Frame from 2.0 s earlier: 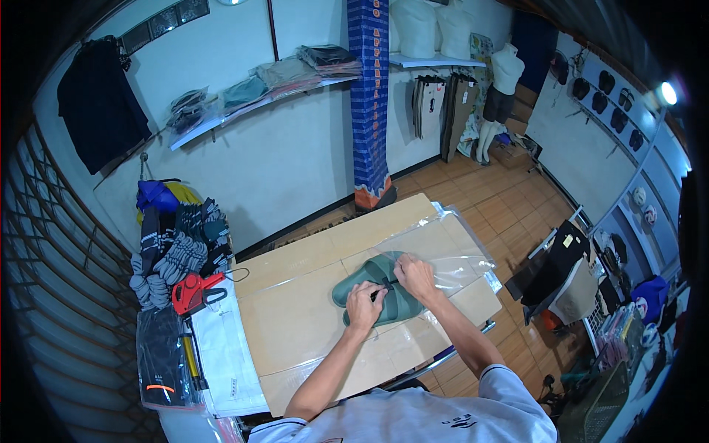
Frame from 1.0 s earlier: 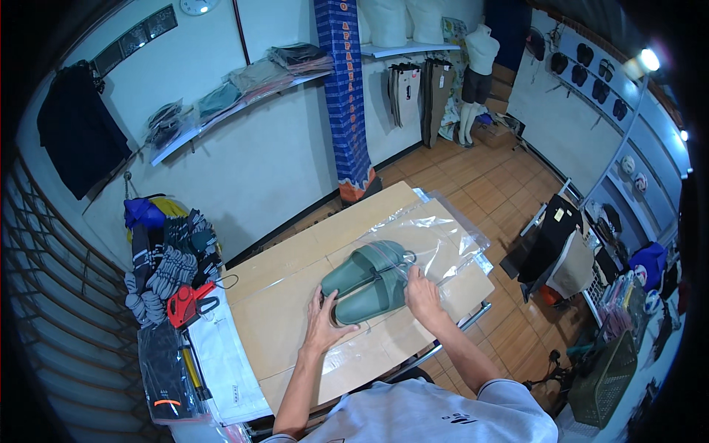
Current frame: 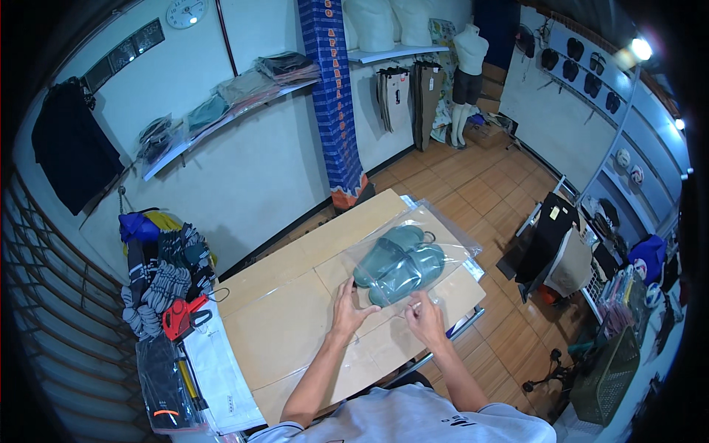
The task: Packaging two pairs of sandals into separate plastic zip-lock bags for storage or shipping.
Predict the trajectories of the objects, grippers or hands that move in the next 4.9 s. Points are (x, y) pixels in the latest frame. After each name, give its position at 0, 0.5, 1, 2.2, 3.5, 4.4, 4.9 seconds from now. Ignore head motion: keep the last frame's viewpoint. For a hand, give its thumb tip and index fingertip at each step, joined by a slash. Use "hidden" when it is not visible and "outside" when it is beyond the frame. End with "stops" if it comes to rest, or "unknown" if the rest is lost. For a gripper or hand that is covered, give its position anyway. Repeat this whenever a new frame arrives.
pair of green slide sandals with black hanger: (399, 265) (422, 245) (420, 245) (469, 219) (405, 264) stops
clear plastic zip-lock bag: (407, 256) (412, 251) (410, 252) (457, 228) (407, 275) stops
left hand: (380, 309)/(352, 276) (403, 288)/(376, 256) (400, 289)/(373, 259) (402, 292)/(379, 266) (353, 323)/(351, 322) (343, 321)/(344, 328) (341, 315)/(343, 322)
right hand: (409, 308)/(414, 296) (465, 293)/(469, 284) (469, 226)/(473, 223) (500, 198)/(497, 201) (407, 221)/(405, 222) (447, 325)/(448, 330) (445, 333)/(443, 335)

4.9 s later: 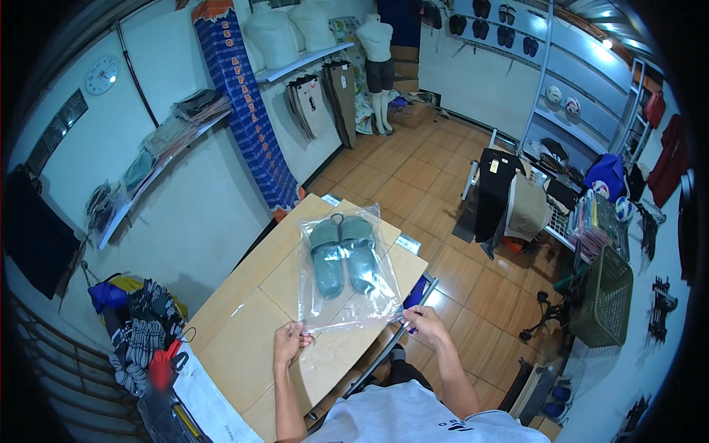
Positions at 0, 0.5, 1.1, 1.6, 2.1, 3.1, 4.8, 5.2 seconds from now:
left hand: (300, 323)/(305, 329) (300, 323)/(306, 329) (301, 323)/(307, 328) (308, 322)/(312, 326) (312, 318)/(318, 322) (322, 318)/(328, 323) (337, 316)/(343, 320) (331, 319)/(336, 322)
right hand: (404, 312)/(403, 315) (404, 312)/(402, 316) (404, 311)/(402, 315) (399, 312)/(398, 316) (395, 311)/(394, 315) (386, 312)/(386, 317) (370, 314)/(369, 317) (378, 313)/(377, 315)

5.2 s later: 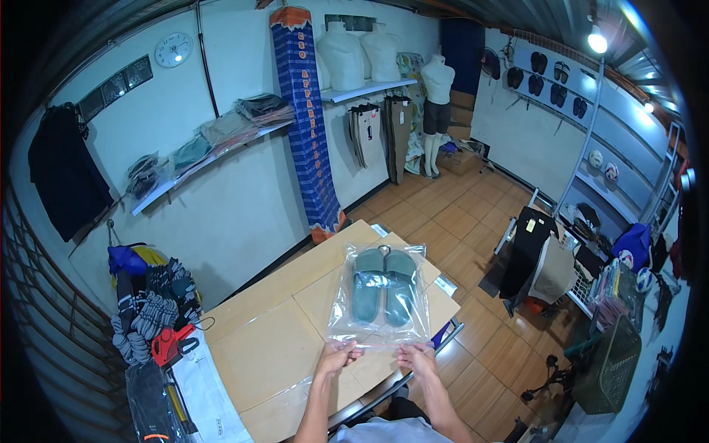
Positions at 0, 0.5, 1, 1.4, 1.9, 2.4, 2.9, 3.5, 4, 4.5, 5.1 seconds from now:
pair of green slide sandals with black hanger: (383, 286) (382, 286) (383, 286) (394, 290) (501, 313) (547, 309) (541, 246) (478, 204) (426, 181) (379, 170) (326, 172)
clear plastic zip-lock bag: (381, 297) (380, 299) (382, 298) (394, 302) (495, 320) (542, 316) (539, 253) (481, 212) (431, 185) (384, 173) (333, 175)
left hand: (356, 342)/(358, 346) (325, 343)/(325, 345) (356, 309)/(342, 299) (372, 316)/(366, 310) (471, 340)/(468, 327) (522, 325)/(517, 317) (523, 261)/(518, 256) (474, 225)/(467, 222) (436, 201)/(428, 200) (389, 187)/(384, 186) (340, 185)/(334, 185)
right hand: (403, 345)/(401, 347) (430, 344)/(429, 348) (409, 308)/(422, 305) (418, 316)/(421, 316) (506, 352)/(507, 347) (548, 344)/(549, 339) (550, 274)/(550, 271) (501, 222)/(499, 221) (452, 187)/(447, 186) (406, 175)/(399, 175) (353, 173)/(346, 174)

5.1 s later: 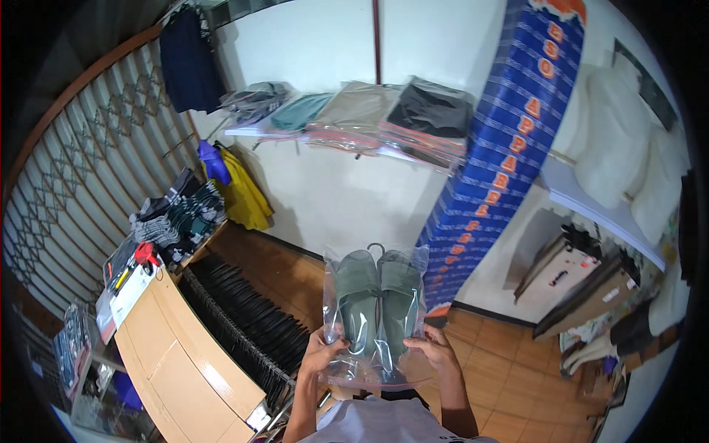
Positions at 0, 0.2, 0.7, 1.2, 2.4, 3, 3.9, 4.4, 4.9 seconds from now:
pair of green slide sandals with black hanger: (377, 302) (363, 272) (341, 230) (302, 190) (214, 103) (228, 86) (255, 89) (248, 87) (254, 84)
clear plastic zip-lock bag: (376, 316) (364, 285) (346, 242) (305, 199) (214, 103) (231, 92) (254, 94) (248, 90) (253, 88)
left hand: (347, 342)/(344, 332) (339, 317)/(335, 310) (330, 278)/(325, 274) (295, 237)/(281, 221) (182, 130)/(190, 124) (209, 106)/(207, 100) (239, 99)/(239, 91) (231, 95)/(227, 83) (238, 91)/(239, 88)
right hand: (404, 342)/(406, 328) (395, 309)/(395, 297) (380, 255)/(378, 248) (339, 213)/(339, 203) (256, 105)/(251, 92) (260, 81)/(264, 73) (267, 86)/(275, 84) (263, 86)/(276, 82) (261, 89)/(274, 85)

